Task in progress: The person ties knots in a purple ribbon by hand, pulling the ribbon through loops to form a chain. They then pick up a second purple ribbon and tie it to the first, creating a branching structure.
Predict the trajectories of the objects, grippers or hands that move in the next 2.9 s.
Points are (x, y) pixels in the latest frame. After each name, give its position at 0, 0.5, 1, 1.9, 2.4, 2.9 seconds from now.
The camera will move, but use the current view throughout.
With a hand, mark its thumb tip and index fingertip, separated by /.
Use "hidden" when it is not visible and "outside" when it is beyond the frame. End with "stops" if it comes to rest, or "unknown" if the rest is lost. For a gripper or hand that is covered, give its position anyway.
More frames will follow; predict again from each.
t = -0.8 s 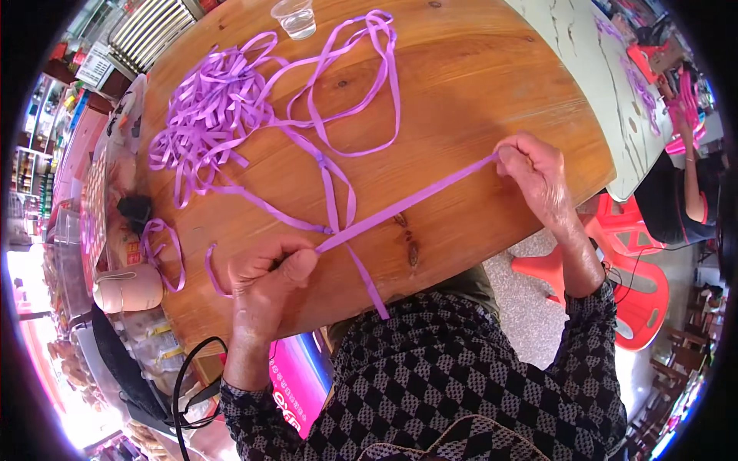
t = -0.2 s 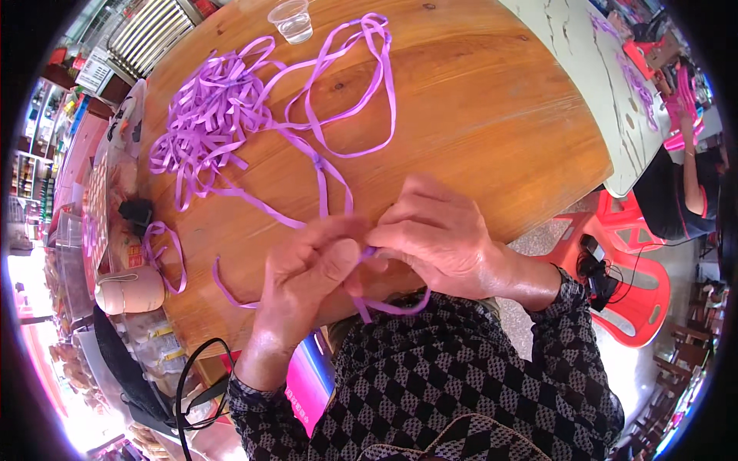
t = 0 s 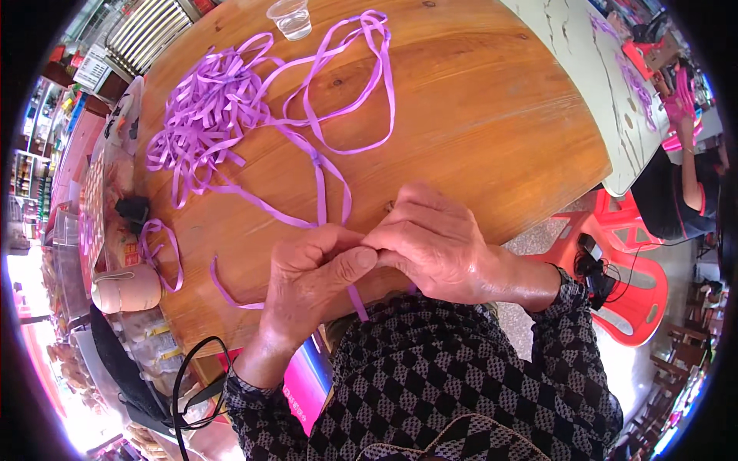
short purple ribbon strip: (244, 305) (382, 207) (390, 171) (373, 181) (379, 166) (372, 164)
left hand: (370, 251)/(372, 247) (276, 238)/(277, 244) (185, 247)/(188, 255) (250, 236)/(248, 210) (339, 254)/(341, 234) (350, 256)/(334, 238)
right hand: (381, 254)/(378, 242) (503, 172)/(502, 163) (608, 125)/(606, 117) (473, 164)/(463, 133) (375, 242)/(363, 224) (369, 250)/(364, 229)

